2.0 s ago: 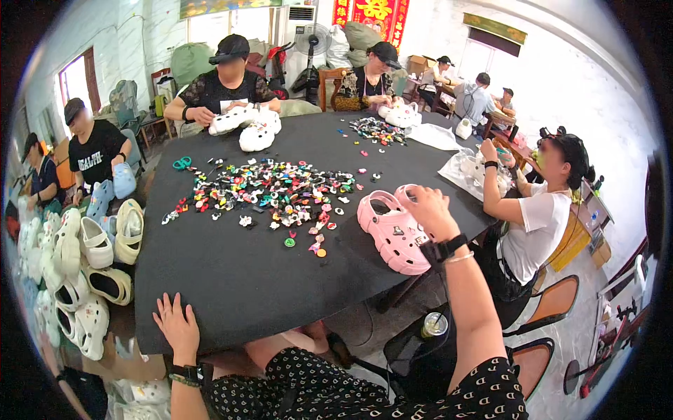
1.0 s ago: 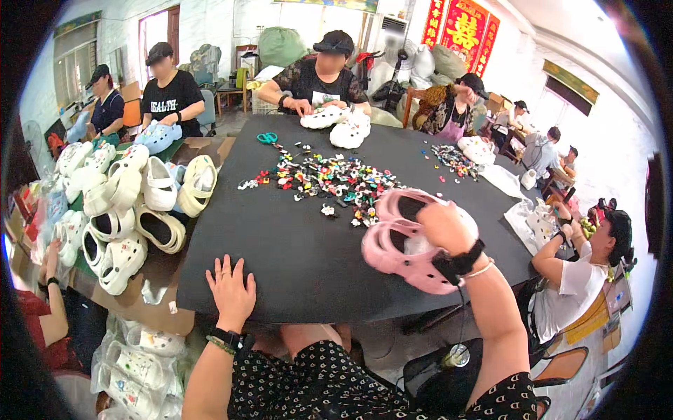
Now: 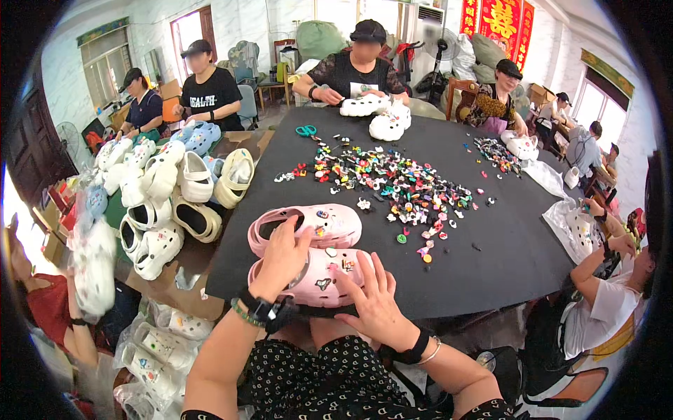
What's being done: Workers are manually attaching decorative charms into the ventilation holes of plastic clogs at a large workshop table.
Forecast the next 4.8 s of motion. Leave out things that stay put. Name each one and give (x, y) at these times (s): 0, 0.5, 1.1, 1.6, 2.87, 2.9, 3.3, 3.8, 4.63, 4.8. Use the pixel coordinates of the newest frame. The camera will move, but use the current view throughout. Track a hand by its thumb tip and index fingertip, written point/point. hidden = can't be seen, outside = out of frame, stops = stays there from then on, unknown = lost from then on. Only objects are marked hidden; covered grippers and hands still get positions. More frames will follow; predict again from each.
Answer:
left hand: (310, 232)/(294, 218) (313, 234)/(299, 240) (311, 236)/(307, 232) (316, 236)/(313, 231) (319, 238)/(315, 232) (319, 238)/(316, 232) (319, 239)/(317, 235) (318, 238)/(316, 234) (315, 235)/(310, 231) (314, 235)/(308, 230)
right hand: (340, 315)/(338, 273) (338, 300)/(333, 260) (401, 230)/(415, 224) (408, 228)/(409, 224) (341, 214)/(338, 207) (341, 213)/(339, 207) (345, 215)/(341, 210) (338, 219)/(333, 197) (441, 219)/(441, 215) (441, 225)/(443, 220)

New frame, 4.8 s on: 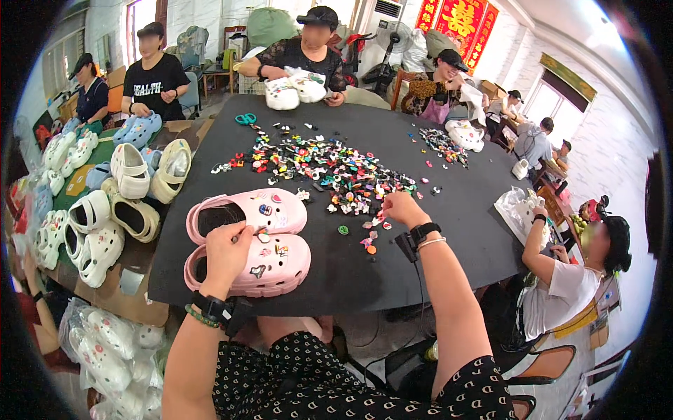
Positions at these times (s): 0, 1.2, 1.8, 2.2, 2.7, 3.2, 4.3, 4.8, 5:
small pink charm: hidden hidden (373, 208) (320, 230) (286, 258) hidden hidden hidden hidden
left hand: (251, 229)/(245, 224) (252, 228)/(249, 223) (255, 229)/(250, 223) (254, 228)/(252, 224) (255, 227)/(253, 223) (256, 229)/(253, 226) (251, 230)/(253, 227) (243, 225)/(243, 229) (233, 246)/(228, 229)
right hand: (384, 214)/(386, 209) (367, 207)/(369, 200) (368, 204)/(372, 203) (320, 230)/(314, 227) (296, 261)/(285, 256) (291, 254)/(284, 254) (281, 251)/(268, 222) (307, 257)/(311, 229) (332, 265)/(338, 249)

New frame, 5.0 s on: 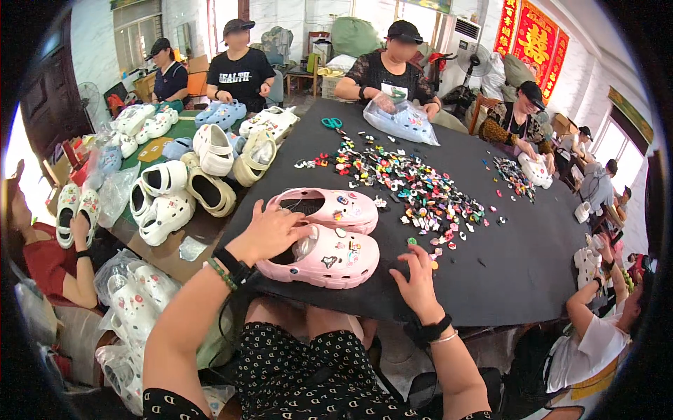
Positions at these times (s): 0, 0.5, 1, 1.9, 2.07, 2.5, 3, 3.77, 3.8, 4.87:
pair of pink clogs: (321, 237) (317, 237) (253, 178) (169, 143) stops
white clogs in a clear plastic bag: hidden (121, 377) (121, 377) (121, 377) (121, 377) (121, 377) (117, 392) hidden hidden (372, 314)
left hand: (306, 235)/(303, 220) (290, 239)/(285, 225) (219, 177)/(210, 182) (197, 177)/(187, 165) (192, 217)/(181, 200) (121, 283)/(111, 288) (101, 325)/(97, 336) (184, 262)/(178, 240) (183, 263)/(178, 240) (197, 297)/(190, 256)
right hand: (393, 273)/(402, 258) (396, 277)/(398, 271) (398, 279)/(399, 273) (403, 274)/(403, 269) (398, 271)/(399, 267) (397, 269)/(398, 265) (392, 276)/(391, 270) (391, 278)/(393, 271) (391, 278)/(393, 271) (243, 352)/(230, 296)

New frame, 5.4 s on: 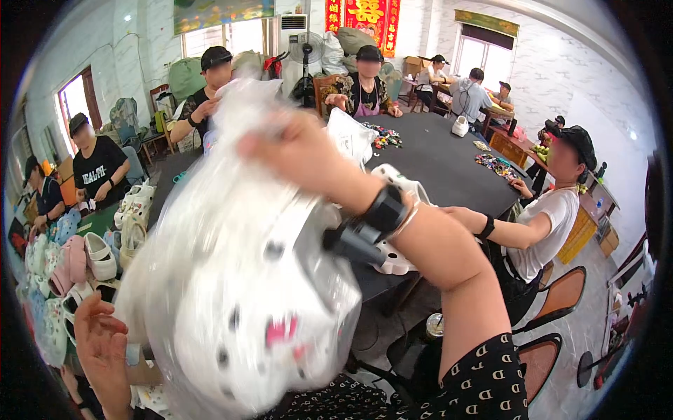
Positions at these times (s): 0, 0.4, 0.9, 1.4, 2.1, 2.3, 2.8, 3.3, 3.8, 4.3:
white clog with green and yellow charms: (400, 187) (400, 187) (400, 187) (369, 199) (195, 251) (186, 263) (182, 290) (202, 281) (207, 292) (210, 288)
white clog with blue charms and paper stuffing: (391, 250) (391, 250) (391, 250) (372, 240) (215, 267) (185, 287) (175, 314) (182, 301) (166, 286) (169, 292)
white clogs in a clear plastic bag: (242, 273) (354, 121) (384, 149) (406, 168) stops
left hand: (115, 331)/(95, 292) (114, 361)/(117, 359) (151, 362)/(155, 364) (176, 366)/(179, 365) (155, 384)/(152, 377) (177, 386)/(172, 378) (238, 354)/(210, 327) (215, 344)/(213, 327) (160, 328)/(153, 305) (191, 265)/(209, 272)
right hand: (242, 145)/(242, 154) (408, 91)/(407, 92) (407, 165)/(419, 146) (418, 238)/(407, 200) (313, 215)/(304, 171) (240, 252)/(229, 202) (230, 294)/(223, 266) (266, 322)/(266, 284) (228, 374)/(213, 331) (247, 373)/(225, 350)

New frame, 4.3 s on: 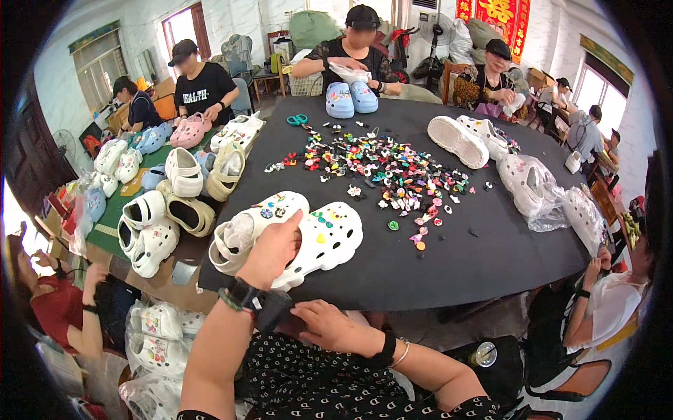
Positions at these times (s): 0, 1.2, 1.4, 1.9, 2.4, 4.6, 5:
white clog with green and yellow charms: (318, 244) (318, 252) (318, 252) (318, 251) (314, 252) (307, 261) (306, 261)
small pale charm: hidden hidden (445, 209) (451, 208) (339, 243) hidden hidden
left hand: (298, 212)/(314, 224) (322, 253)/(326, 253) (319, 257)/(321, 259) (326, 252)/(328, 246) (323, 251)/(330, 250) (337, 258)/(330, 263) (340, 263)/(335, 258)
right hand: (305, 334)/(295, 306) (444, 232)/(451, 222) (442, 218)/(451, 209) (448, 209)/(452, 205) (350, 254)/(345, 247) (346, 259)/(332, 228) (347, 259)/(332, 230)

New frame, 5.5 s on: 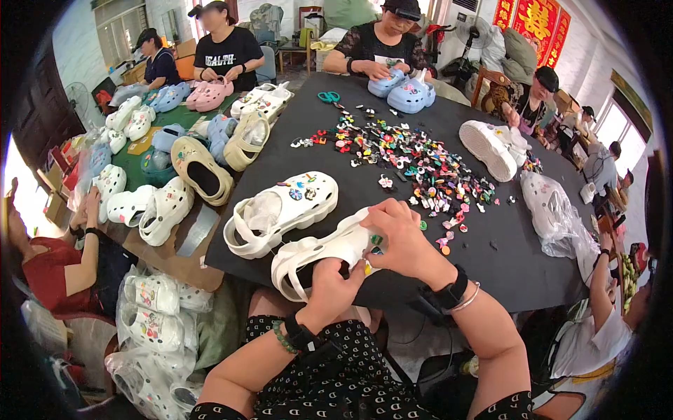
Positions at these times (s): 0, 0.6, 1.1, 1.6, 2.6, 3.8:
white clog with green and yellow charms: (328, 255) (351, 258) (345, 256) (341, 257) (348, 265) (348, 265)
white clog with blue charms and paper stuffing: (282, 212) (282, 212) (289, 206) (290, 200) (321, 204) (323, 206)
left hand: (365, 264)/(361, 250) (350, 244)/(339, 248) (303, 228)/(274, 214) (303, 233)/(294, 211) (302, 238)/(304, 228) (303, 239)/(308, 228)
right hand: (371, 257)/(366, 227) (390, 269)/(398, 217) (371, 291)/(392, 238) (358, 291)/(383, 237) (465, 245)/(466, 241) (408, 201)/(407, 195)

